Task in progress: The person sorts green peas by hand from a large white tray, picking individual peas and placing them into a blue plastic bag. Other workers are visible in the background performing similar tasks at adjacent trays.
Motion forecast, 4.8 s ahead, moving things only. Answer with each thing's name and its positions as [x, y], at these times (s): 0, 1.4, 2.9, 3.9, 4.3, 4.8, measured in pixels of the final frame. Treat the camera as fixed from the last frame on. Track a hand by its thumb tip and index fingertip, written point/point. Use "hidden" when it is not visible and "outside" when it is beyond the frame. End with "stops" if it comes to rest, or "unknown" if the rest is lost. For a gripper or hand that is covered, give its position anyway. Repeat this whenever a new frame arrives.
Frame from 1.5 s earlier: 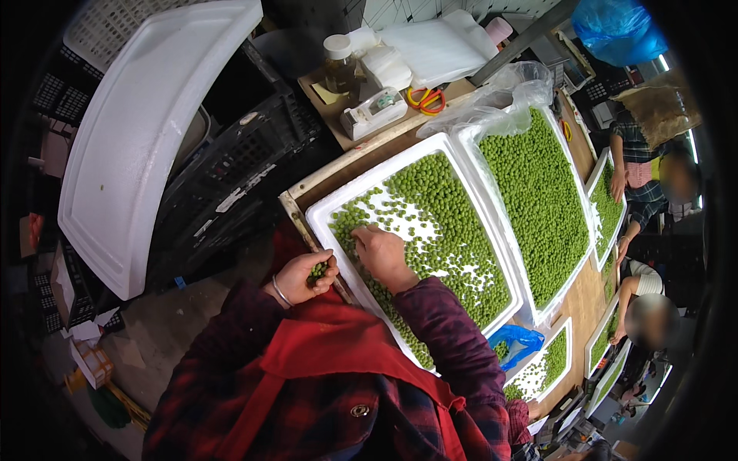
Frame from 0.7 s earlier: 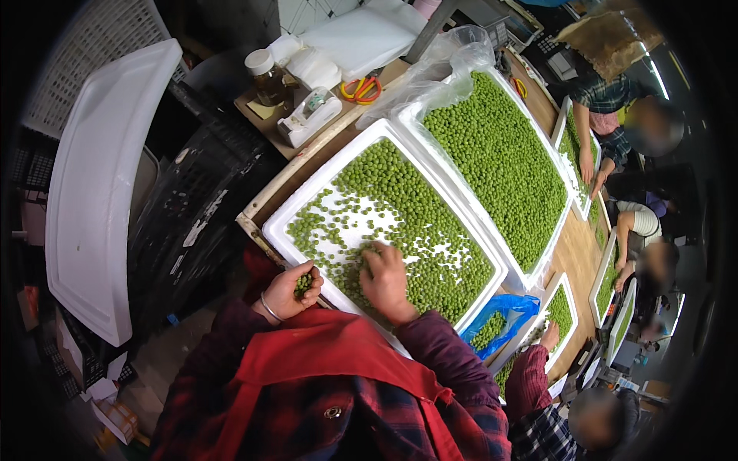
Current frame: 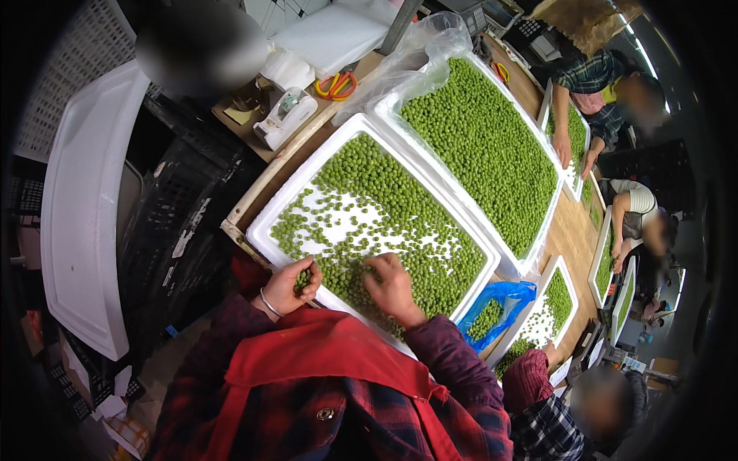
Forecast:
handful of green peas: [302, 279] hidden [302, 282] [325, 283] stops
right hand: [373, 269]/[373, 260] [396, 229]/[398, 226] [376, 256]/[381, 256] [396, 224]/[396, 220] [388, 249]/[386, 253] [346, 280]/[347, 282]

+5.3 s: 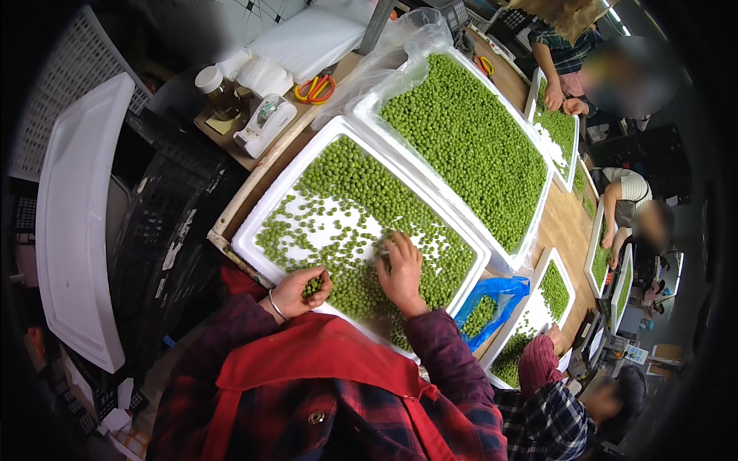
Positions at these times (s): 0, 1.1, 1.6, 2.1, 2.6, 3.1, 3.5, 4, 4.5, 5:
handful of green peas: [312, 287] [311, 290] [311, 288] [310, 285] [313, 286] [314, 287] [313, 288] [313, 278] [309, 281] [297, 268]
left hand: [320, 267]/[322, 282] [319, 268]/[321, 286] [320, 268]/[324, 286] [316, 265]/[322, 277] [321, 265]/[328, 283] [323, 268]/[328, 284] [323, 267]/[328, 284] [316, 258]/[324, 269] [320, 281]/[324, 285] [304, 266]/[312, 263]
right hand: [384, 258]/[387, 244] [366, 222]/[370, 214] [362, 220]/[365, 214] [322, 212]/[317, 203] [320, 203]/[316, 197] [325, 200]/[320, 190] [317, 204]/[313, 198] [324, 204]/[323, 200] [301, 199]/[300, 193] [305, 246]/[303, 246]

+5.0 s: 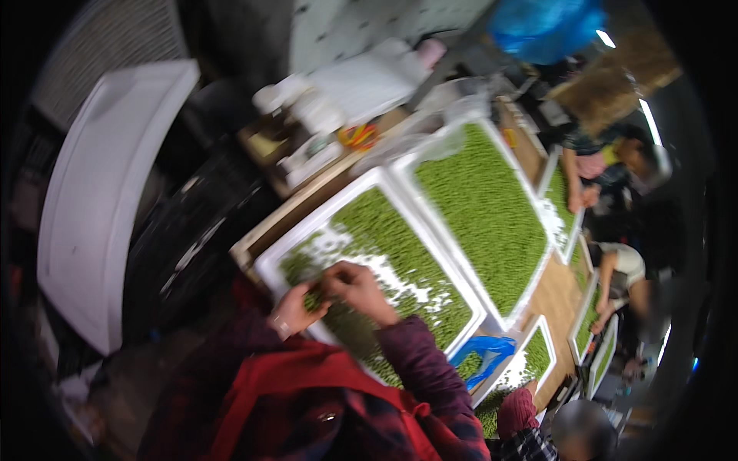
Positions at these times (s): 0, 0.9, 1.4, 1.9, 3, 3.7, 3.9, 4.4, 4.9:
left hand: [320, 299]/[328, 297] [327, 289]/[329, 306] [326, 287]/[330, 303] [323, 283]/[329, 295] [327, 288]/[332, 302] stops
right hand: [328, 281]/[325, 281] [353, 232]/[356, 226] [350, 228]/[354, 227] [368, 219]/[370, 211] [342, 226]/[344, 228] [339, 222]/[341, 219] [338, 224]/[340, 221] [355, 223]/[353, 219] [350, 218]/[353, 217]

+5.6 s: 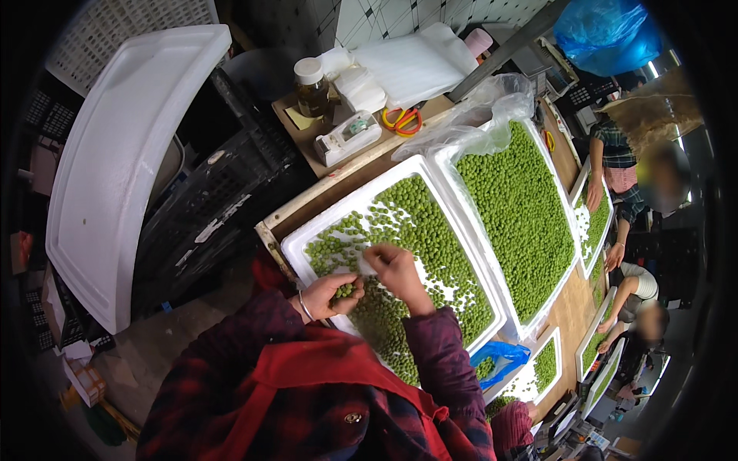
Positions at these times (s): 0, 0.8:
right hand: [369, 257]/[369, 257] [381, 218]/[384, 220]

